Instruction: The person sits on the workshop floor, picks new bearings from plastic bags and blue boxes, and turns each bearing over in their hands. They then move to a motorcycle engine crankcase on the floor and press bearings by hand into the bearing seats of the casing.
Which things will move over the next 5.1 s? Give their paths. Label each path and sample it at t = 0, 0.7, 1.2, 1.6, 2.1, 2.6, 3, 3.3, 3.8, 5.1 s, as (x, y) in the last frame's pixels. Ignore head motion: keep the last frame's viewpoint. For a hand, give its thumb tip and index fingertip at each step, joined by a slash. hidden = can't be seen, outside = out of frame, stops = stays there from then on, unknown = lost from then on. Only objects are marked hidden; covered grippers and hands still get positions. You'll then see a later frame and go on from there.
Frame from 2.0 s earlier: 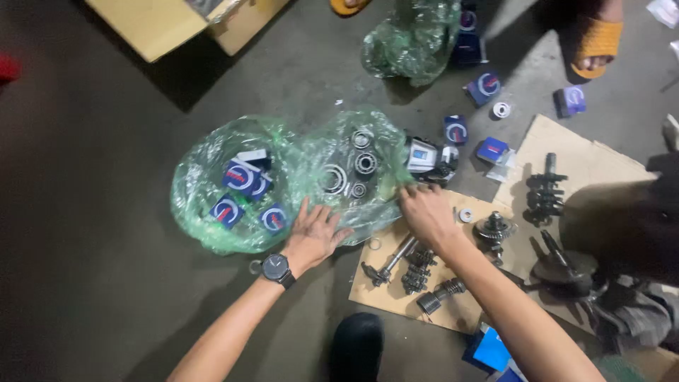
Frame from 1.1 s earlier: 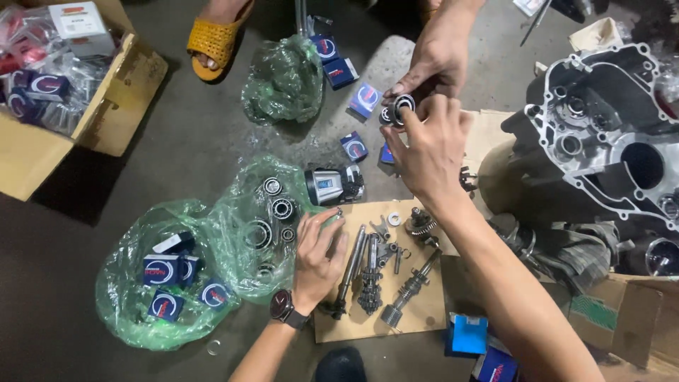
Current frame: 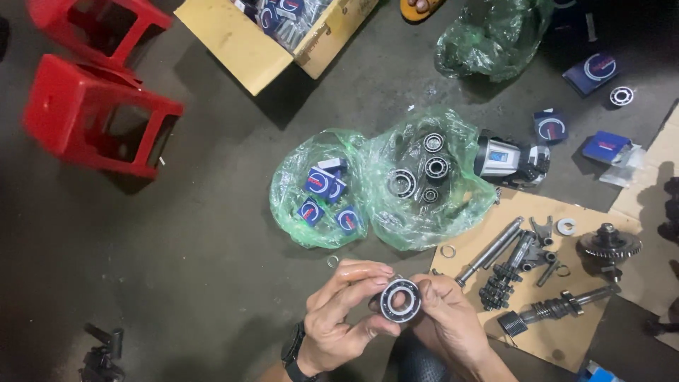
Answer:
steel ball bearing: (400, 300) (365, 237) (373, 239) (379, 237) (420, 211) (365, 214) (367, 226) (379, 241) (394, 298) (366, 331)
steel ball bearing: (436, 168) (434, 168) (463, 180) (444, 174) (435, 211) (453, 171) (430, 168) stops
left hand: (402, 335)/(385, 281) (353, 247)/(367, 242) (359, 245)/(378, 237) (362, 243)/(382, 239) (421, 230)/(419, 212) (355, 220)/(367, 215) (351, 233)/(369, 226) (359, 246)/(381, 237) (373, 311)/(393, 290) (340, 348)/(361, 324)
right hand: (432, 284)/(402, 295) (432, 183)/(437, 170) (449, 178)/(458, 171) (440, 178)/(447, 174) (433, 221)/(429, 221) (443, 182)/(449, 169) (427, 184)/(435, 171) (420, 235)/(424, 206) (397, 324)/(397, 273) (393, 318)/(371, 303)

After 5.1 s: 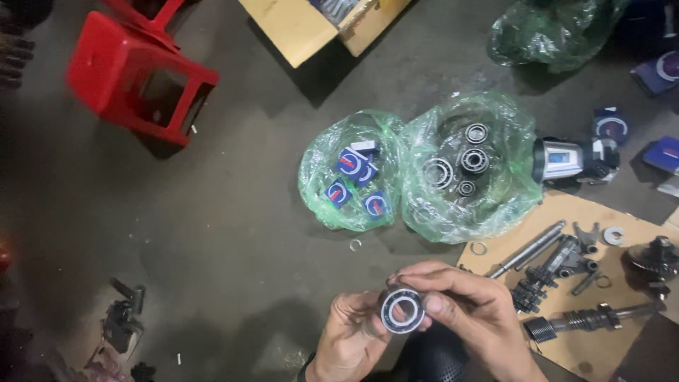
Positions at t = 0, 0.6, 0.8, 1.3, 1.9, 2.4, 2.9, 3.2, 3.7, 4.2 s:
steel ball bearing: (402, 310) (401, 309) (403, 310) (401, 312) (404, 305) (406, 290) (417, 279) (418, 289) (417, 298) (411, 280)
left hand: (376, 322)/(398, 302) (374, 319)/(401, 308) (375, 318)/(399, 308) (372, 319)/(398, 309) (376, 311)/(398, 303) (378, 290)/(405, 285) (396, 282)/(421, 271) (398, 295)/(419, 283) (396, 312)/(414, 290) (419, 300)/(405, 272)
right hand: (431, 300)/(408, 284) (429, 308)/(412, 287) (431, 309)/(413, 286) (431, 310)/(414, 290) (433, 304)/(416, 284) (466, 273)/(440, 248) (439, 313)/(435, 262) (432, 316)/(431, 266) (434, 323)/(428, 273) (444, 298)/(433, 266)

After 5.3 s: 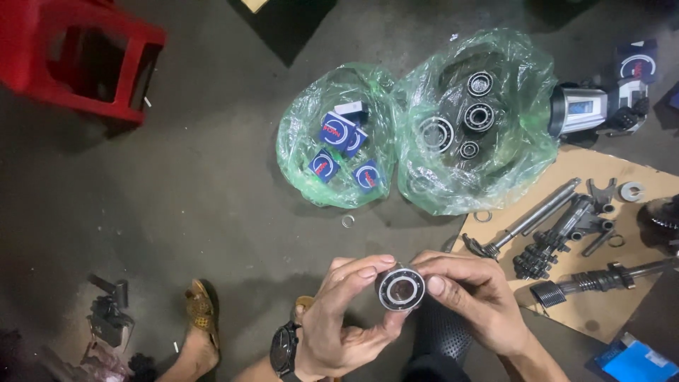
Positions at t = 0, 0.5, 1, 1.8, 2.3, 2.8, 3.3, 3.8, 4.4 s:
steel ball bearing: (401, 289) (404, 287) (419, 262) outside outside outside outside outside outside
left hand: (403, 304)/(368, 269) (407, 302)/(371, 259) (416, 288)/(413, 258) outside outside outside outside outside outside
right hand: (431, 285)/(410, 281) (435, 283)/(417, 278) (488, 226)/(470, 236) outside outside outside outside outside outside

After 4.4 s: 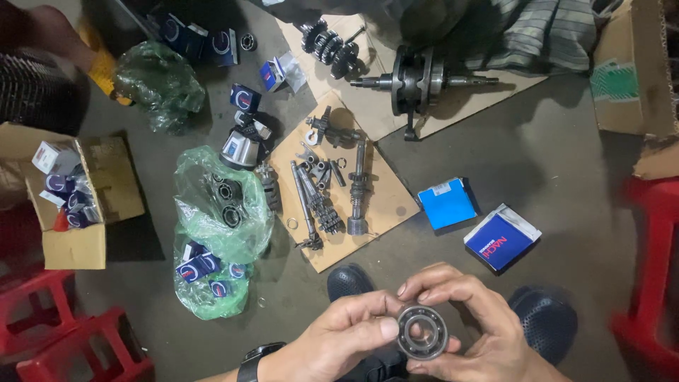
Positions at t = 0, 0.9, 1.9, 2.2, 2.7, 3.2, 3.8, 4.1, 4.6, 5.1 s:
steel ball bearing: (421, 332) (419, 343) (421, 339) (421, 346) stops
left hand: (390, 324)/(412, 325) (391, 323)/(415, 335) (389, 318)/(413, 332) (392, 322)/(414, 335) (393, 322)/(416, 332) (395, 322)/(415, 335) (396, 321)/(413, 339) (397, 320)/(417, 335) stops
right hand: (413, 369)/(420, 299) (413, 366)/(416, 304) (409, 370)/(429, 302) (411, 366)/(432, 306) (439, 363)/(435, 309) (442, 363)/(436, 309) (436, 358)/(438, 307) (431, 356)/(437, 309) (440, 356)/(437, 310) (429, 358)/(434, 311)

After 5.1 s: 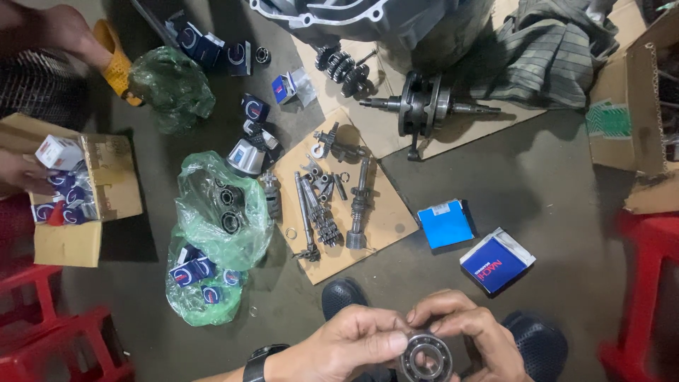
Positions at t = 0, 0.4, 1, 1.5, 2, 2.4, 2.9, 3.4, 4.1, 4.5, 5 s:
steel ball bearing: (425, 360) (410, 265) (200, 256) (212, 210) stops
green plastic bag of loose bearings: (224, 210) (224, 210) (224, 210) (224, 210) (224, 210) (224, 210) (224, 210) (224, 210) (224, 210) (224, 210) (216, 222)
left hand: (399, 335)/(420, 346) (393, 263)/(405, 267) (200, 261)/(205, 250) (218, 208)/(212, 206) (221, 210)/(212, 206) (196, 220)/(194, 214) (192, 215)/(181, 198) (322, 226)/(339, 217) (357, 325)/(361, 310) (231, 364)/(238, 355) (245, 316)/(234, 307)
right hand: (432, 374)/(438, 327) (419, 307)/(438, 246) (608, 203)/(586, 183) (507, 243)/(493, 238) (506, 249)/(481, 236) (429, 306)/(420, 269) (421, 310)/(392, 276) (521, 273)/(542, 280) (379, 250)/(379, 257) (380, 295)/(384, 296) (205, 333)/(200, 323)

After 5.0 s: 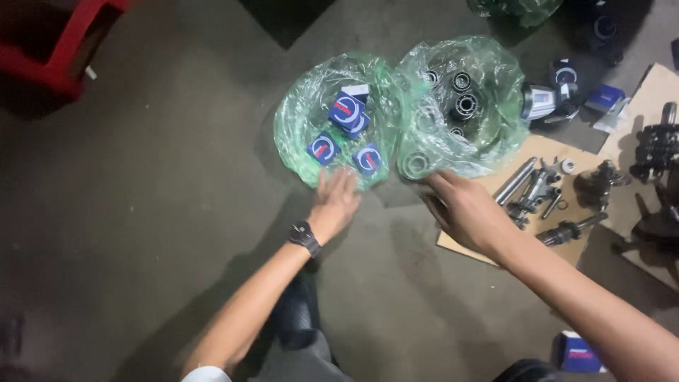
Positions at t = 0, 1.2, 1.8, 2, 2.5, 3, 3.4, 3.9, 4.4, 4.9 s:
small blue bearing box: (367, 159) (358, 181) (347, 181) (348, 173) (355, 157) stops
small blue bearing box: (324, 149) (324, 149) (324, 149) (324, 149) (318, 145) (303, 175) (320, 186) (320, 196) (338, 204) (341, 185)
left hand: (356, 198)/(355, 180) (334, 193)/(345, 167) (326, 190)/(337, 169) (321, 173)/(330, 148) (326, 159)/(308, 135) (289, 196)/(308, 162) (304, 200)/(300, 175) (316, 227)/(307, 158) (314, 219)/(320, 199) (346, 224)/(332, 204)
right hand: (427, 201)/(425, 186) (360, 201)/(348, 165) (358, 190)/(343, 165) (348, 185)/(351, 158) (356, 173)/(359, 159) (332, 189)/(332, 137) (339, 193)/(339, 174) (346, 200)/(330, 192) (357, 177)/(332, 185) (350, 168)/(327, 172)

